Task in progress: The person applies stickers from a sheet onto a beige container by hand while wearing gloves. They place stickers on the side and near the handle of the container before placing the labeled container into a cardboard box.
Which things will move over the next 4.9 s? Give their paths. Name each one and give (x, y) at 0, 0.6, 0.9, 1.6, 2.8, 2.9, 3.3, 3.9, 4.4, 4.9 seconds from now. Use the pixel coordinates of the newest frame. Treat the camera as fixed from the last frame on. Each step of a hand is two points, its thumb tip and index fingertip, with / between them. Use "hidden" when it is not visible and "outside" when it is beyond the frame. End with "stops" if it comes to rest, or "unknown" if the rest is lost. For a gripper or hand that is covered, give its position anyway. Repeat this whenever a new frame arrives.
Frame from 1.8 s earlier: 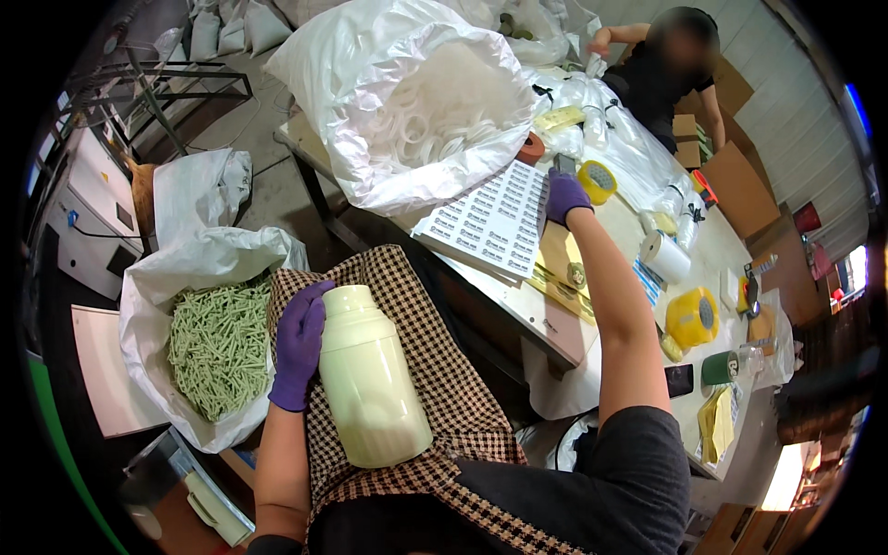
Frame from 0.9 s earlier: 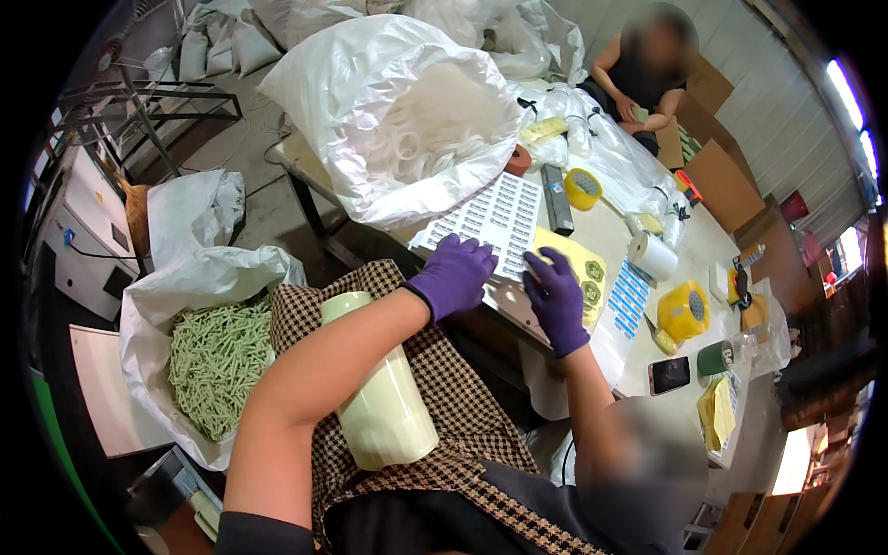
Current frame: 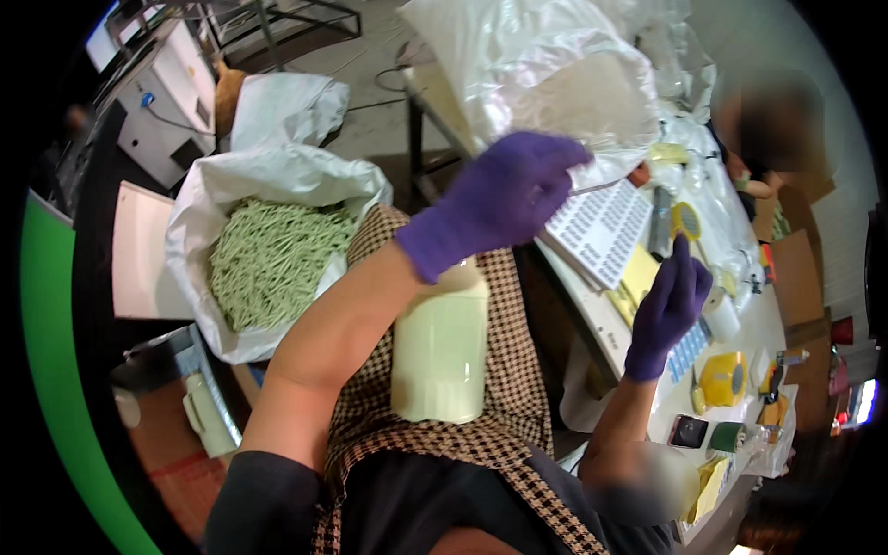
beige thermos jug with handle: (440, 340) (436, 333) (439, 330) (624, 256) (792, 197) stops
beige thermos jug with handle: (209, 416) (209, 416) (209, 416) (209, 416) (341, 327) (344, 324) (335, 291) (319, 279) (305, 278) (306, 272)
left hand: (550, 189)/(571, 161) (429, 306)/(419, 249) (436, 306)/(416, 251) (319, 361)/(315, 344) (292, 335)/(299, 320) (303, 331)/(312, 316) (262, 287)/(279, 277) (347, 299)/(300, 252) (337, 296)/(284, 245) (402, 298)/(386, 243)
right hand: (654, 266)/(663, 238) (479, 344)/(469, 318) (499, 341)/(478, 309) (670, 282)/(667, 254) (373, 375)/(367, 329) (384, 374)/(371, 325) (372, 350)/(376, 315) (449, 192)/(455, 174) (540, 115)/(542, 110) (307, 339)/(295, 307)

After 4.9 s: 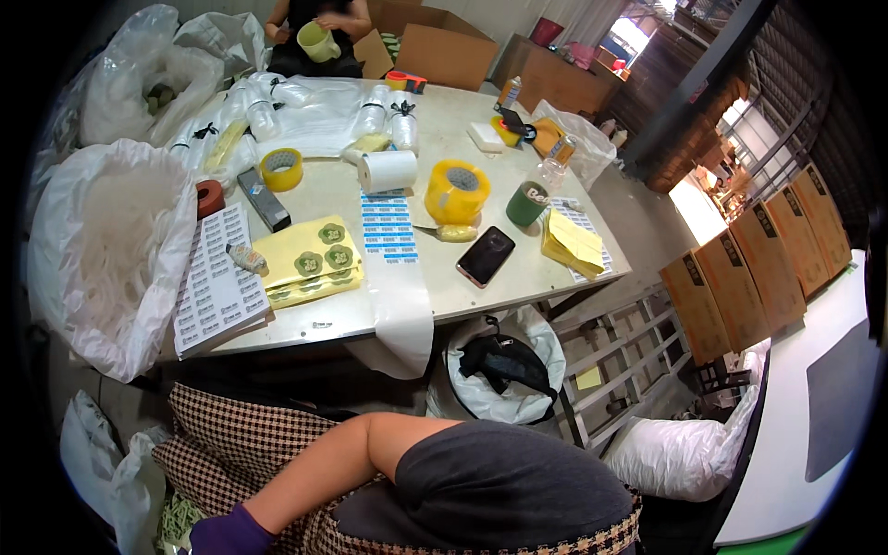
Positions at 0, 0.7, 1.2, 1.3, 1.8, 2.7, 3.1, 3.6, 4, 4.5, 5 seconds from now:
beige thermos jug with handle: (204, 551) (198, 546) (216, 486) (235, 485) (234, 477) (232, 476) (215, 537) (251, 495) stops
green flower-shaped sticker: hidden hidden hidden hidden hidden hidden (319, 255) (321, 257) (332, 238) (278, 494) (279, 485)
left hand: (220, 505)/(171, 500) (221, 515)/(179, 504) (301, 536)/(301, 527) (328, 528)/(325, 516) (320, 524)/(326, 513) (316, 520)/(333, 503) unknown
right hand: outside outside/(225, 546) (326, 353)/(318, 341) (388, 267)/(387, 250) (395, 255)/(399, 249) (187, 438)/(160, 388) (314, 250)/(315, 231) (319, 256)/(321, 246) (336, 207)/(329, 224) (266, 485)/(262, 482) (275, 493)/(257, 477)

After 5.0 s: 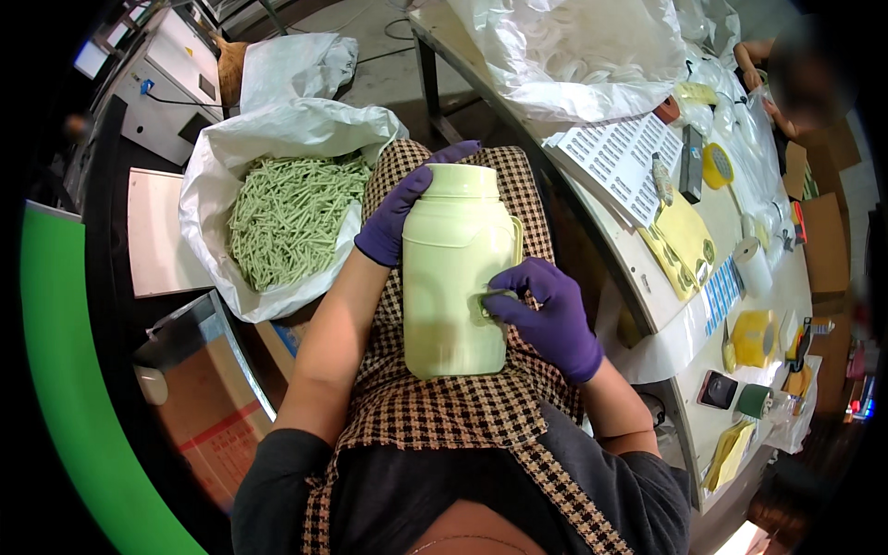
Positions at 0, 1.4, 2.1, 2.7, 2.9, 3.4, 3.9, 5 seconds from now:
beige thermos jug with handle: (457, 273) (463, 276) (463, 276) (463, 276) (463, 276) (461, 267) (463, 268) (781, 125)
small tape-wrapped blade tool: (662, 179) (662, 180) (629, 211) hidden hidden hidden hidden hidden
left hand: (430, 168)/(474, 150) (503, 175)/(521, 131) (589, 219)/(593, 202) (597, 198)/(595, 186) (559, 94)/(564, 79) (445, 228)/(446, 172) (466, 245)/(457, 180) (299, 269)/(296, 250)
right hand: (490, 308)/(495, 281) (672, 182)/(683, 174) (628, 213)/(633, 210) (677, 188)/(668, 176) (623, 243)/(624, 210) (500, 273)/(481, 250) (500, 282)/(481, 253) (709, 185)/(718, 160)

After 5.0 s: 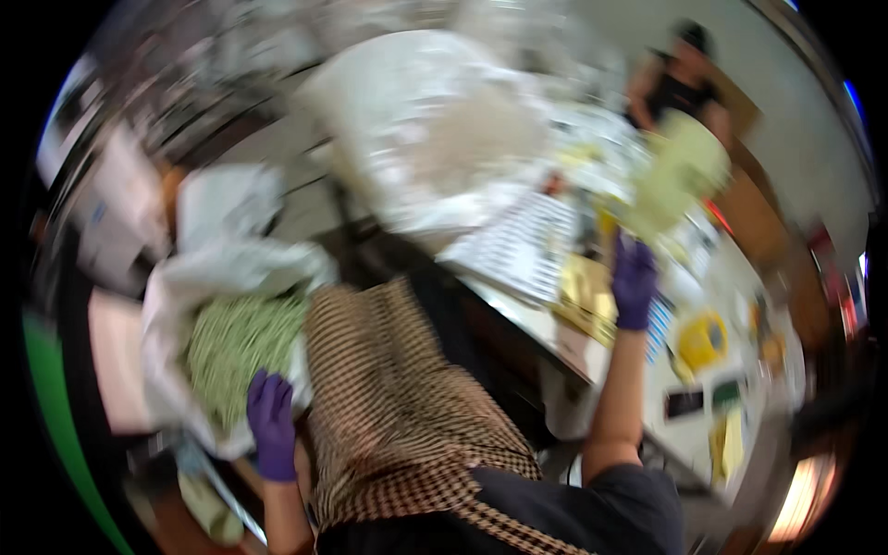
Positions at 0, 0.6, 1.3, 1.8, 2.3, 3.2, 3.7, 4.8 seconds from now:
beige thermos jug with handle: (676, 173) hidden hidden hidden hidden (702, 181) stops
beige thermos jug with handle: (211, 508) (214, 484) (169, 544) (223, 493) (216, 484) (367, 399) (337, 398) (240, 375)
left hand: (267, 387)/(263, 370) (234, 516)/(237, 515) (146, 487)/(153, 481) (229, 511)/(231, 510) (206, 502)/(211, 497) (304, 341)/(307, 330) (258, 346)/(264, 337) (270, 380)/(199, 352)
right hand: (621, 253)/(626, 227) (539, 289)/(525, 292) (504, 334)/(494, 326) (475, 348)/(462, 335) (484, 359)/(470, 347) (371, 435)/(372, 414) (368, 435)/(354, 415) (483, 253)/(491, 235)

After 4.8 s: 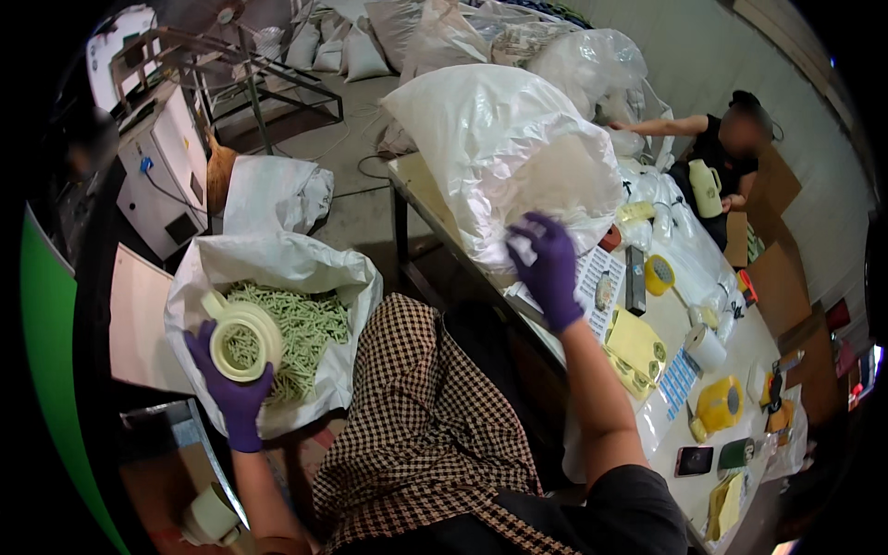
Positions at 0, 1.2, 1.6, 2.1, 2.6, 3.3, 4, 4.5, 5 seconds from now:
beige thermos jug with handle: (244, 341) (334, 390) (336, 389) (327, 388) (389, 352) (439, 381) (432, 390) (392, 392) (439, 407)
translucent white gasket ring: hidden (409, 367) (362, 395) hidden hidden hidden hidden hidden hidden
small blue and white sticker: hidden hidden hidden hidden hidden (675, 423) (458, 340) hidden hidden
left hand: (273, 365)/(202, 326) (361, 413)/(322, 372) (369, 417)/(334, 360) (387, 416)/(362, 364) (400, 442)/(407, 438) (420, 424)/(458, 444) (424, 452)/(454, 459) (319, 392)/(322, 324) (403, 320)/(431, 317)
right hand: (503, 252)/(511, 234) (416, 396)/(405, 381) (379, 414)/(356, 397) (380, 410)/(371, 405) (554, 404)/(561, 385) (668, 414)/(674, 412) (461, 332)/(465, 326) (605, 347)/(613, 335) (645, 363)/(656, 346)

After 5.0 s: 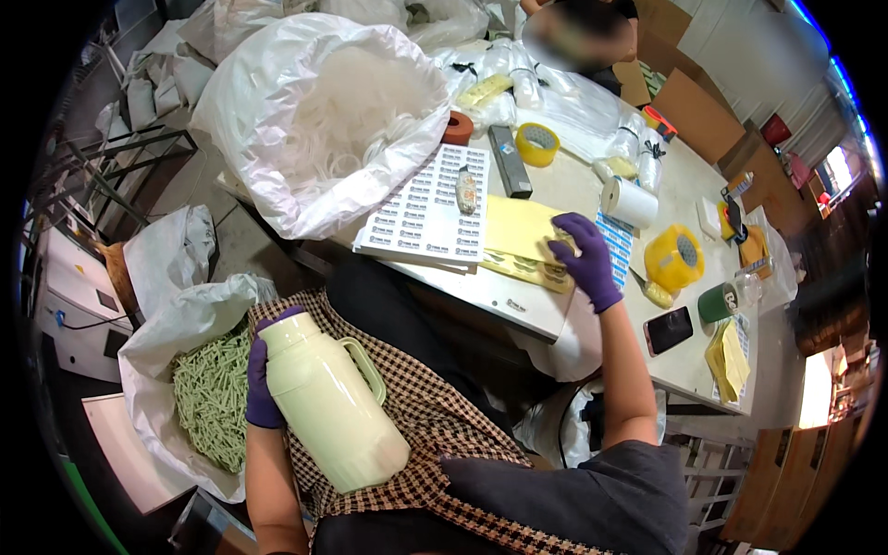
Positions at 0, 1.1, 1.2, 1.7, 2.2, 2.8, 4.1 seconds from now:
beige thermos jug with handle: (333, 402) (315, 389) (315, 389) (315, 389) (315, 389) (320, 414) (356, 403)
small tape-wrapped blade tool: (466, 190) (466, 190) (466, 190) (466, 190) (466, 190) (466, 190) (459, 254)
green flower-shaped sticker: (565, 247) (597, 248) (571, 267) (356, 407) (339, 409) (353, 417) hidden
left hand: (260, 336)/(287, 315) (508, 246)/(514, 227) (511, 241)/(521, 218) (259, 316)/(243, 267) (223, 397)/(204, 369) (257, 352)/(260, 352) (411, 260)/(442, 227)
right hand: (551, 246)/(556, 221) (577, 253)/(581, 246) (611, 282)/(622, 277) (356, 387)/(334, 304) (341, 389)/(305, 317) (411, 333)/(411, 289) (467, 260)/(459, 251)

